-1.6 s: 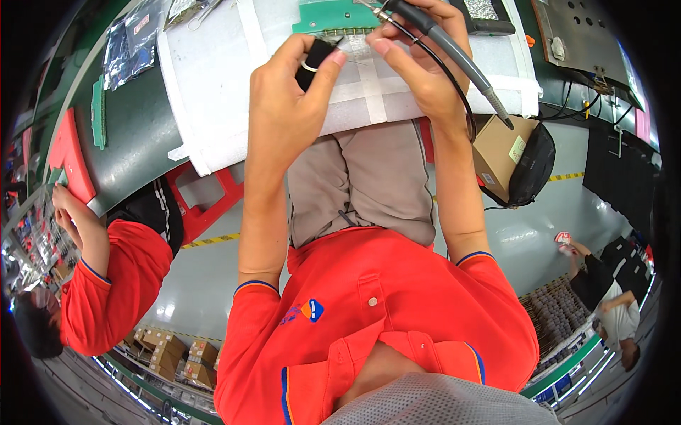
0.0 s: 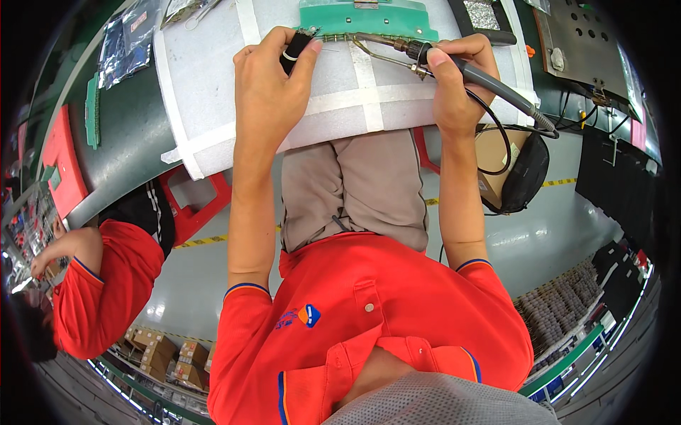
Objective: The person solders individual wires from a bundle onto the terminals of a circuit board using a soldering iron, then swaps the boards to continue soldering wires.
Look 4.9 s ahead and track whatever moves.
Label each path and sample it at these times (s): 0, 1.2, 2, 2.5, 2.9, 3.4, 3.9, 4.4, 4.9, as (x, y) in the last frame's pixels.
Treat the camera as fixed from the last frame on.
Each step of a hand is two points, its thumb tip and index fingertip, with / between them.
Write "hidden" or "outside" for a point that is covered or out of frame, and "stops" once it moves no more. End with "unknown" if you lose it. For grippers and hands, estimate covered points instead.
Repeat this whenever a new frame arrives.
soldering iron with gray handle: (455, 65) (460, 61) (458, 66) (460, 65) (454, 54) (462, 56) (463, 55) (474, 70) (470, 70)
bundle of black wires: (295, 51) (309, 47) (314, 43) (294, 41) (346, 63) (353, 63) (331, 44) (310, 49) (306, 41)
left hand: (319, 47)/(305, 51) (335, 39)/(321, 45) (337, 36)/(321, 42) (313, 39)/(302, 44) (367, 62)/(361, 54) (377, 65)/(367, 61) (356, 42)/(352, 45) (332, 44)/(325, 47) (326, 35)/(317, 41)
right hand: (436, 53)/(445, 52) (439, 54)/(454, 41) (431, 56)/(446, 52) (439, 56)/(456, 51) (404, 53)/(429, 17) (404, 52)/(435, 13) (404, 55)/(436, 10) (455, 56)/(462, 49) (454, 57)/(460, 56)

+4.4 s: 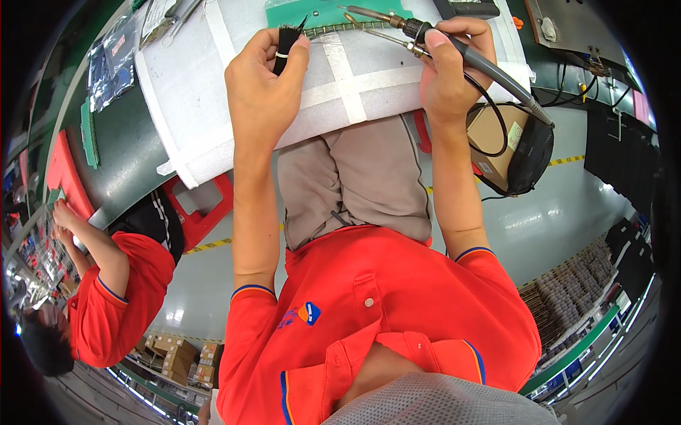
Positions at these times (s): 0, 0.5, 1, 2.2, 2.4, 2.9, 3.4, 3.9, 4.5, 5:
soldering iron with gray handle: (455, 48) (452, 48) (448, 46) (460, 50) (458, 49) (461, 50) (474, 50) (469, 50) (466, 49) (474, 54)
bundle of black wires: (284, 49) (279, 41) (280, 41) (293, 43) (295, 43) (294, 42) (267, 49) (305, 41) stops
left hand: (304, 41)/(299, 44) (297, 33)/(291, 39) (299, 27)/(294, 37) (312, 31)/(302, 36) (314, 31)/(305, 36) (312, 32)/(302, 37) (296, 31)/(290, 38) (323, 33)/(313, 35) stops
right hand: (433, 35)/(440, 27) (433, 37)/(439, 35) (425, 33)/(433, 32) (443, 39)/(447, 39) (437, 38)/(441, 39) (438, 37)/(443, 37) (458, 38)/(462, 38) (448, 39)/(452, 39) (457, 38)/(462, 42) (451, 43)/(455, 42)

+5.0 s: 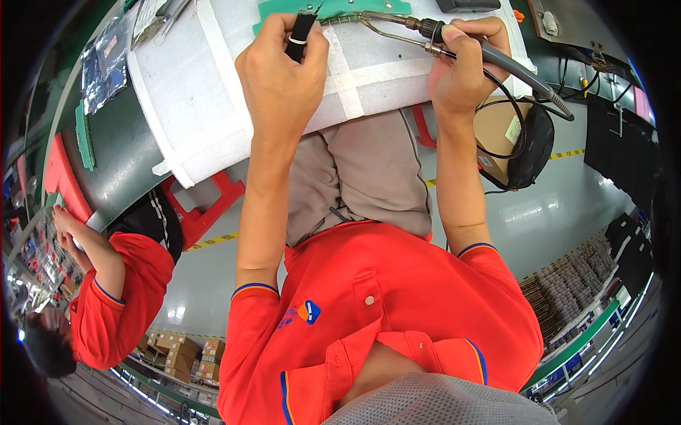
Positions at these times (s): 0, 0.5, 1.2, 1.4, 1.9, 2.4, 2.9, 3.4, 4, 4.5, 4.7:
soldering iron with gray handle: (472, 45) (452, 32) (424, 18) (417, 11) (426, 16) (431, 34) (450, 22) (448, 6) hidden hidden hidden
bundle of black wires: (299, 36) (287, 35) (325, 22) (317, 26) (329, 33) (329, 54) (334, 39) (192, 66) (156, 97) (104, 161) (104, 161)
left hand: (316, 27)/(303, 28) (315, 30)/(313, 26) (348, 19)/(348, 30) (338, 21)/(340, 25) (352, 26)/(351, 26) (354, 48)/(346, 55) (353, 31)/(350, 30) (207, 51)/(204, 48) outside outside unknown
right hand: (449, 33)/(453, 32) (414, 15)/outside (370, 20)/outside (361, 24)/outside (371, 30)/outside (374, 55)/(425, 7) (385, 38)/outside (403, 20)/outside (456, 23)/(482, 4) (451, 23)/(480, 4) (445, 22)/(475, 1)

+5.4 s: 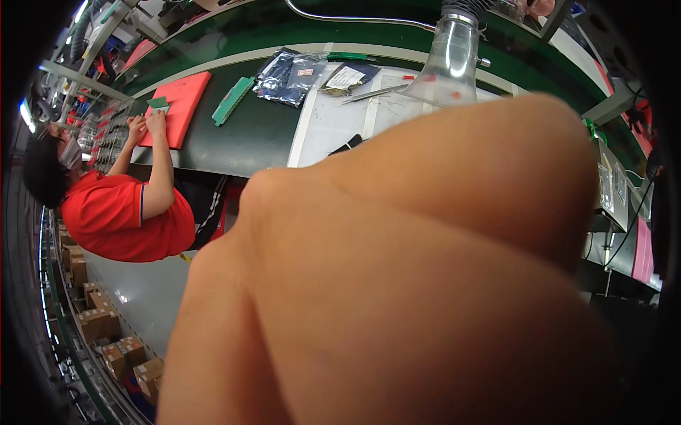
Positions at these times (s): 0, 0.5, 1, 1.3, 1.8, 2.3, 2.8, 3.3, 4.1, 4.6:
soldering iron with gray handle: hidden hidden hidden (496, 196) (499, 198) (499, 192) (503, 201) (508, 204) (505, 200) (481, 193)
bundle of black wires: (347, 146) (347, 146) (347, 146) (347, 146) (326, 108) (314, 72) (299, 245) (276, 322) (390, 183) (434, 173)
left hand: (403, 213)/(406, 196) (345, 208)/(354, 188) (360, 192)/(368, 176) (354, 150)/(345, 129) (326, 125)/(321, 121) (351, 138)/(371, 139) (338, 349)/(405, 324) (304, 189)/(317, 220) (390, 168)/(410, 164) (428, 182)/(430, 185)
right hand: (486, 194)/(505, 185) (486, 197)/(506, 187) (489, 189)/(509, 180) (486, 196)/(505, 184) (486, 198)/(504, 186) (487, 193)/(505, 182) (490, 198)/(507, 187) (497, 198)/(516, 188) (492, 196)/(510, 187) (449, 181)/(478, 161)

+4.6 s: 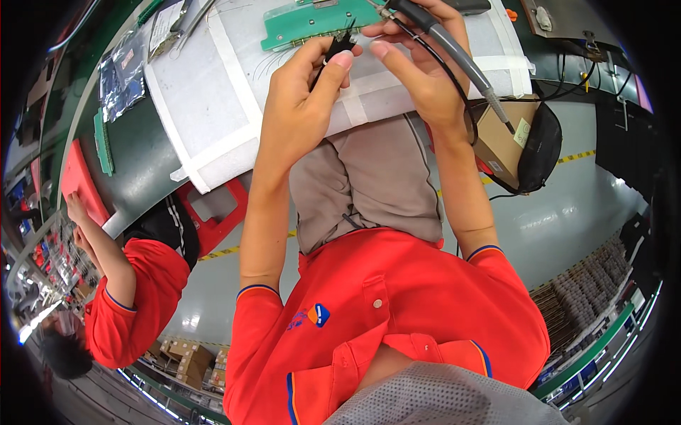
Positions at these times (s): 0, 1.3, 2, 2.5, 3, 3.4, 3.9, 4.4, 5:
soldering iron with gray handle: (443, 38) (485, 46) (476, 54) (477, 53) (473, 51) (480, 53) (487, 64) (481, 56) (479, 54)
bundle of black wires: (333, 55) (313, 48) (314, 42) (314, 41) (313, 41) (299, 46) (322, 43) (326, 43) (327, 43)
left hand: (348, 57)/(355, 58) (331, 39)/(317, 43) (344, 27)/(322, 30) (341, 27)/(319, 31) (340, 27)/(319, 29) (322, 34)/(315, 44) (345, 27)/(338, 35) (355, 27)/(331, 33) (356, 28)/(334, 30)
right hand: (380, 41)/outside (440, 22)/(453, 13) (453, 42)/(458, 40) (441, 40)/(436, 38) (450, 36)/(459, 38) (460, 40)/(466, 38) (469, 49)/(474, 47) (465, 42)/(468, 41) (478, 41)/(480, 46)

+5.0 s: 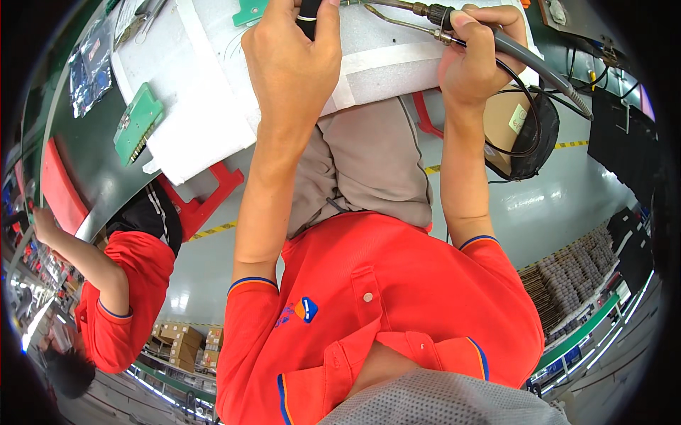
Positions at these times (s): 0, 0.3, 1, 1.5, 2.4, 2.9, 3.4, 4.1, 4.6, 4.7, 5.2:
soldering iron with gray handle: (490, 37) (497, 39) (483, 20) outside (473, 9) (504, 40) (496, 35) (501, 35) (508, 34) (508, 32) (519, 38)
bundle of black wires: (309, 15) (305, 15) (330, 41) (355, 36) (307, 23) (316, 15) (319, 14) (318, 13) (185, 40) (191, 41) hidden
green circuit board: (253, 8) (253, 8) (253, 8) (253, 8) (253, 8) (253, 8) (253, 8) (253, 8) (253, 8) (253, 8) outside
left hand: outside/(317, 1) outside/(315, 0) (362, 34)/(350, 35) (384, 31)/(364, 22) (337, 7)/(323, 5) (344, 2)/(326, 6) outside/(332, 10) outside/(331, 7) (210, 46)/(179, 38) (220, 41)/(183, 28) (262, 19)/(236, 23)
right hand: (489, 23)/(490, 28) (464, 24)/(478, 22) (409, 9)/outside (414, 18)/outside outside (482, 21)/(489, 20) (489, 19)/(491, 25) (481, 16)/(485, 17) (495, 17)/(500, 20) (495, 17)/(500, 19) (511, 26)/(516, 29)

